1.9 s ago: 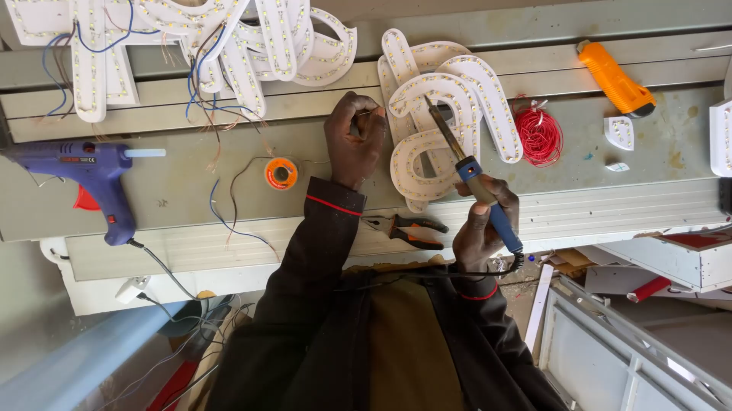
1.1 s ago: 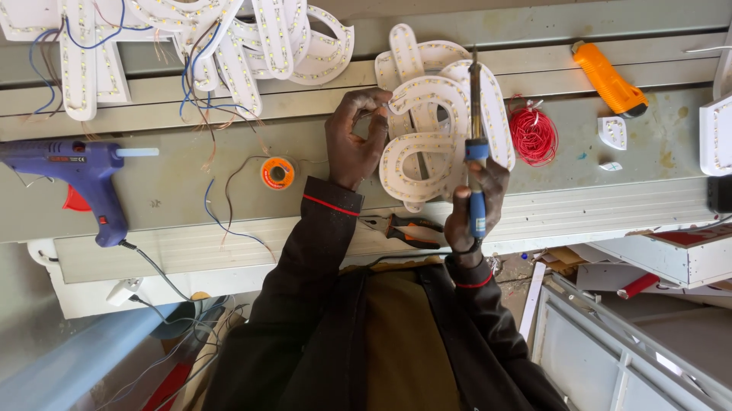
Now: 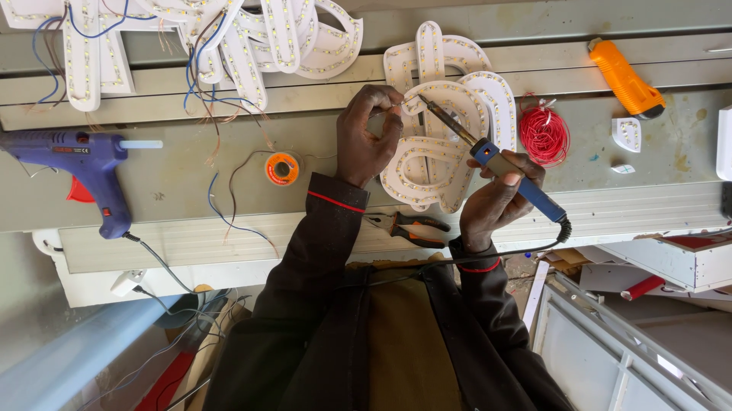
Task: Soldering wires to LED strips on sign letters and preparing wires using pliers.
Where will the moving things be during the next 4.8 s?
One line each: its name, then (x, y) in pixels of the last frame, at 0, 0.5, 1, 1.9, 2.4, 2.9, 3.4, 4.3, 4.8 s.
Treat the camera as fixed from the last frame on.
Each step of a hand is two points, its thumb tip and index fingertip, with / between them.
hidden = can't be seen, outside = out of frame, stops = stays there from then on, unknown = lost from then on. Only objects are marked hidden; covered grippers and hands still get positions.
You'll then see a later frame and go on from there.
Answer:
right hand: (517, 177)/(507, 156) (519, 177)/(510, 154) (518, 175)/(509, 154) (513, 176)/(509, 159) (517, 176)/(507, 155) (517, 175)/(509, 159) (520, 175)/(511, 157) (518, 163)/(512, 151) (516, 161)/(510, 149)

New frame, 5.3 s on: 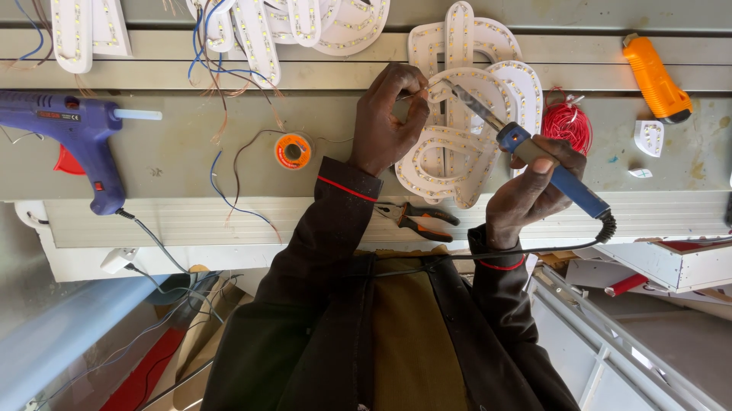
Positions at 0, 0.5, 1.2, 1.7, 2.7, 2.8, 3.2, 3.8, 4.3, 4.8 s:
blue soldering iron: (512, 137) (513, 137) (513, 136) (522, 139) (529, 146) (519, 148) (523, 150) (589, 160) (533, 137) (518, 151)
right hand: (548, 161)/(538, 146) (547, 161)/(536, 157) (549, 161)/(536, 151) (559, 169)/(548, 152) (562, 180)/(553, 164) (547, 178)/(546, 158) (548, 188)/(547, 162) (577, 209)/(595, 187) (586, 171)/(559, 150) (570, 178)/(550, 171)

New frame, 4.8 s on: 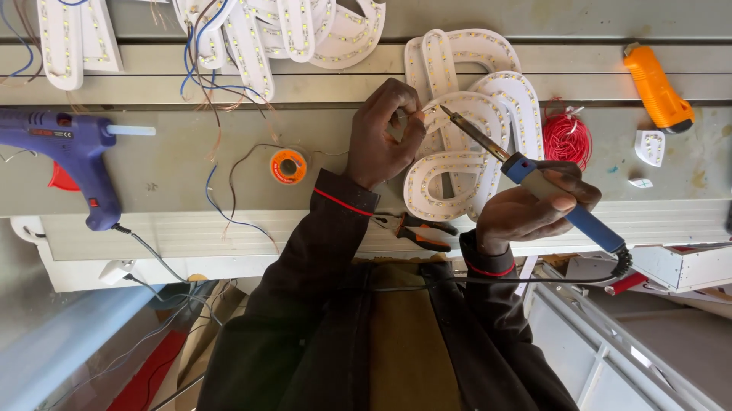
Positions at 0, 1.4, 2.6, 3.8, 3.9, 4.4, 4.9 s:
blue soldering iron: (518, 168) (513, 165) (515, 164) (540, 167) (539, 169) (546, 243) (534, 226)
left hand: (418, 118)/(409, 123) (416, 118)/(411, 124) (418, 118)/(413, 123) (413, 109)/(410, 114) (408, 107)/(406, 112) (400, 137)/(399, 135) (342, 195)/(334, 171)
right hand: (570, 199)/(550, 188) (567, 192)/(545, 180) (570, 190)/(548, 177) (560, 221)/(571, 189) (549, 220)/(561, 187) (540, 291)/(558, 264) (515, 280)/(539, 242)

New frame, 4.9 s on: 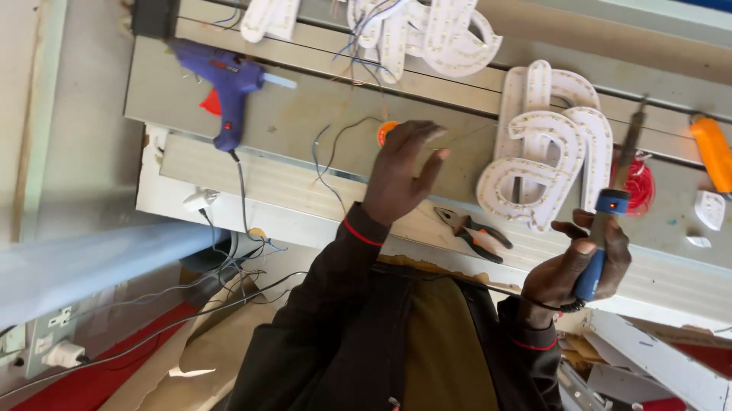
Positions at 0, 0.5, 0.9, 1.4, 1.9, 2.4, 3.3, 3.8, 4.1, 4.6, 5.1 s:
blue soldering iron: (612, 202) (553, 178) (598, 179) (597, 149) (577, 181) (574, 179) (573, 177) (575, 178) (576, 177) (579, 177) (587, 175)
short blue wire: (321, 178) (328, 187) (368, 161) (419, 129) (476, 92) (473, 90) (476, 86) (477, 85) (475, 86) (474, 86) (477, 95)
left hand: (444, 151)/(443, 130) (317, 136)/(319, 129) (450, 130)/(466, 129) (515, 118)/(513, 119) (515, 110)/(518, 109) (515, 110)/(519, 108) (515, 110)/(520, 111) (513, 110)/(519, 112) (514, 111)/(518, 112) (510, 114)/(516, 110) (510, 118)/(515, 111)
right hand: (588, 248)/(611, 224) (546, 221)/(556, 195) (592, 218)/(615, 198) (595, 185)/(606, 166) (603, 216)/(596, 198) (603, 215)/(593, 198) (602, 204)/(596, 197) (605, 204)/(598, 198) (605, 205)/(600, 197) (608, 205)/(601, 197) (614, 206)/(606, 199)

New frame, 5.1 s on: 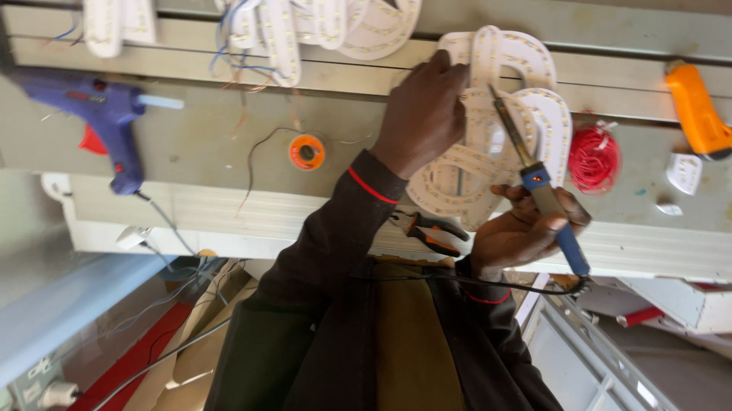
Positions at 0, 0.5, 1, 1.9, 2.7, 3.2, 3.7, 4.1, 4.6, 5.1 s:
blue soldering iron: (534, 177) (544, 192) (535, 202) (537, 185) (525, 183) (524, 183) (524, 182) (528, 183) (533, 180) (539, 177)
short brown wire: (250, 154) (264, 145) (278, 134) (462, 111) (464, 96) stops
left hand: (447, 104)/(451, 97) (297, 148)/(307, 137) (264, 144)/(274, 142) (451, 115)/(457, 116) (455, 104)/(456, 103) (456, 104)/(457, 101) (451, 106)/(454, 109) stops
right hand: (560, 220)/(558, 200) (567, 247)/(567, 214) (556, 259)/(556, 223) (564, 234)/(564, 205) (558, 230)/(551, 204) (555, 227)/(548, 203) (554, 219)/(551, 201) (557, 221)/(555, 202) (561, 224)/(560, 200) (563, 223)/(563, 200)

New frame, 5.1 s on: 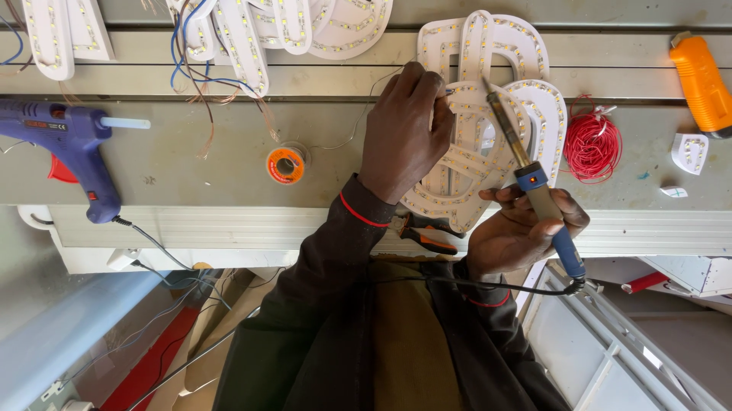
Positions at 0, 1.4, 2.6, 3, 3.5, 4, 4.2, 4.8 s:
blue soldering iron: (531, 177) (583, 214) (554, 209) (589, 262) (554, 263) (551, 215) (533, 226) (532, 243)
white LED letter a: (464, 158) (451, 173) outside stops
short blue wire: (379, 80) (393, 106) outside stops
short brown wire: (446, 95) (406, 69) outside stops
left hand: (432, 104)/(432, 108) (402, 204)/(387, 162) (414, 226)/(416, 212) (475, 270)/(486, 249) (520, 295)/(530, 278) (536, 247)/(534, 223) (524, 262)/(524, 238) (517, 282)/(518, 247)
right hand: (557, 227)/(558, 199) (549, 246)/(582, 227) (522, 248)/(543, 218) (540, 280)/(547, 269) (531, 299)/(531, 289) (585, 288)/(585, 290) (560, 286)/(552, 272) (528, 282)/(509, 241)

